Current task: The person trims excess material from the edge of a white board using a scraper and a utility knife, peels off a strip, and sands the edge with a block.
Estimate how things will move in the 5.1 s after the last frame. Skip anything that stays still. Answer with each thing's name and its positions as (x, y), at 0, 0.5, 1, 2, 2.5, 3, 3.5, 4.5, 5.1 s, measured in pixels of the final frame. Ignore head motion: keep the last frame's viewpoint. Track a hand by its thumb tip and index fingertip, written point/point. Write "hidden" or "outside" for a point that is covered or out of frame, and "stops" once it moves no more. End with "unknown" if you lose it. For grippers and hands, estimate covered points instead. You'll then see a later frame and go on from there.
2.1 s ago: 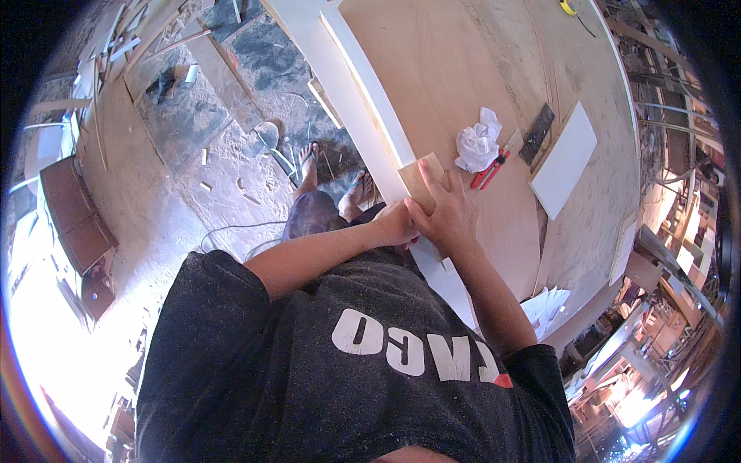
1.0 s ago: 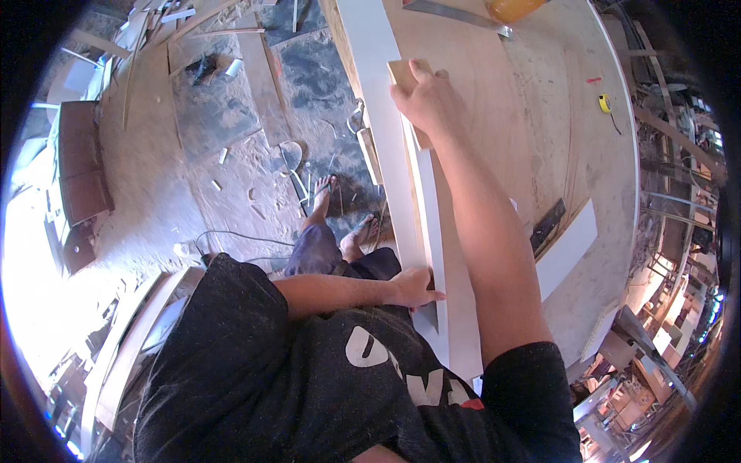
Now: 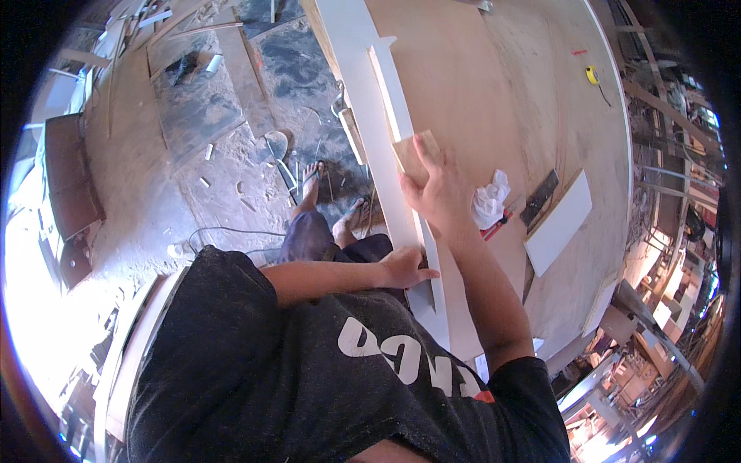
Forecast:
wooden sanding block: (421, 166) (388, 85) (439, 213) (405, 112) (388, 67) (482, 118) stops
narrow wooden board with white laminate edge: (415, 191) (404, 172) (406, 175) (413, 180) (406, 170) (502, 211) (502, 211) (502, 211) (426, 204)
dark flat metal scraper blade: (538, 197) (538, 197) (538, 197) (538, 197) (538, 197) (538, 197) (538, 197) (500, 318) (448, 316)
left hand: (438, 275)/(425, 263) (436, 278)/(421, 266) (434, 274)/(424, 265) (440, 277)/(423, 264) (437, 277)/(422, 266) (417, 266)/(405, 254) (626, 458)/(604, 461) (562, 245)/(558, 242) (425, 274)/(443, 266)
right hand: (406, 174)/(421, 134) (375, 79)/(389, 50) (423, 219)/(443, 176) (391, 117)/(408, 82) (370, 53)/(395, 29) (497, 249)/(506, 244) (521, 230)/(524, 228) (491, 306)/(499, 303) (440, 300)/(436, 299)

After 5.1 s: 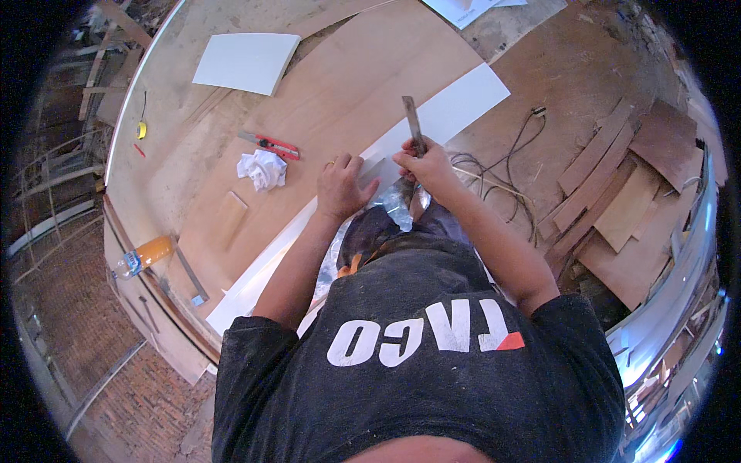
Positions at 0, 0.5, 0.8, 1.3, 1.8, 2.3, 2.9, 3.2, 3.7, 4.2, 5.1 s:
narrow wooden board with white laminate edge: (310, 215) (302, 218) (300, 217) (283, 222) (289, 222) (290, 225) (290, 222) (288, 222) (287, 227) (281, 236) (277, 234)
dark flat metal scraper blade: (415, 130) (392, 127) (406, 174) (364, 184) (377, 182) (375, 183) (365, 177) (378, 160) (355, 138) (382, 148) (416, 163)
left hand: (375, 181)/(358, 166) (369, 179)/(355, 167) (363, 179)/(350, 169) (341, 184)/(329, 173) (349, 185)/(340, 172) (348, 187)/(340, 173) (344, 187)/(336, 176) (342, 186)/(334, 174) (342, 193)/(335, 182) (341, 196)/(332, 190) (334, 191)/(324, 175)
right hand: (394, 154)/(403, 149) (376, 153)/(386, 152) (408, 189)/(407, 177) (372, 204)/(371, 182) (385, 202)/(383, 181) (384, 200)/(382, 182) (373, 194)/(375, 180) (377, 170)/(382, 158) (349, 173)/(358, 154) (365, 164)/(368, 154) (395, 184)/(401, 168)

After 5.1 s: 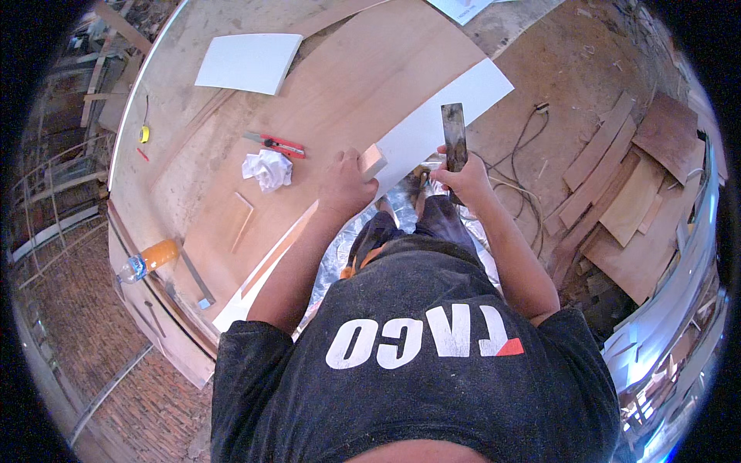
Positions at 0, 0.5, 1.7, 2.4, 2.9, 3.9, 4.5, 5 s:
narrow wooden board with white laminate edge: (301, 226) (305, 229) (304, 240) (304, 243) (299, 232) (271, 183) (306, 201) (318, 206)
dark flat metal scraper blade: (455, 148) (429, 158) (397, 174) (390, 170) (418, 134) (428, 119) (425, 121) (421, 119)
left hand: (366, 178)/(354, 161) (381, 182)/(357, 162) (373, 181)/(357, 175) (372, 183)/(359, 176) (373, 182)/(362, 168) (145, 265)/(151, 254) (205, 274)/(215, 258) (244, 274)/(259, 289)
right hand: (433, 170)/(437, 154) (433, 178)/(432, 161) (413, 192)/(404, 170) (400, 183)/(399, 170) (403, 161)/(408, 147) (427, 98)/(408, 118) (397, 134)/(405, 123) (402, 173)/(399, 127)

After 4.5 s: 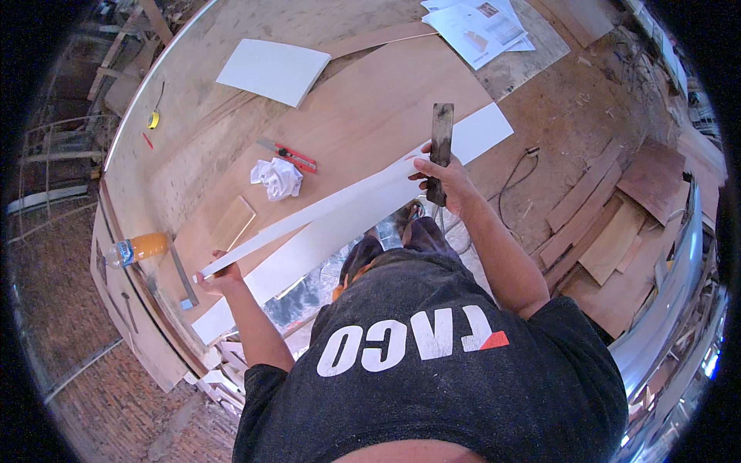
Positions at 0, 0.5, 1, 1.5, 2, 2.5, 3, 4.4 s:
narrow wooden board with white laminate edge: (315, 213) (330, 218) (331, 221) (325, 224) (322, 231) (306, 221) (303, 216) (309, 232)
dark flat metal scraper blade: (440, 153) (442, 149) (439, 146) (468, 188) (436, 180) (438, 184) (406, 187) (413, 185)
left hand: (196, 273)/(207, 258) (238, 279)/(251, 296) (386, 216)/(384, 193) (385, 199)/(380, 182) (390, 206)/(383, 185) (390, 196)/(370, 171) (399, 208)/(370, 172) (406, 211)/(378, 176)
right hand: (415, 160)/(420, 152) (419, 195)/(420, 154) (420, 202)/(418, 161) (438, 201)/(446, 198) (413, 183)/(419, 176) (443, 198)/(427, 185) (416, 211)/(412, 178) (425, 205)/(419, 181)

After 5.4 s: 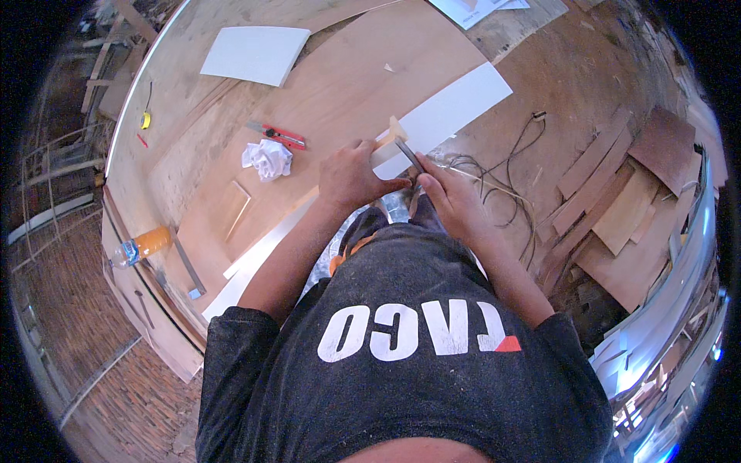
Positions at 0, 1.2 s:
dark flat metal scraper blade: (410, 156) (426, 132)
left hand: (404, 183)/(376, 147) (366, 186)/(367, 151)
right hand: (422, 178)/(420, 156) (399, 165)/(405, 139)

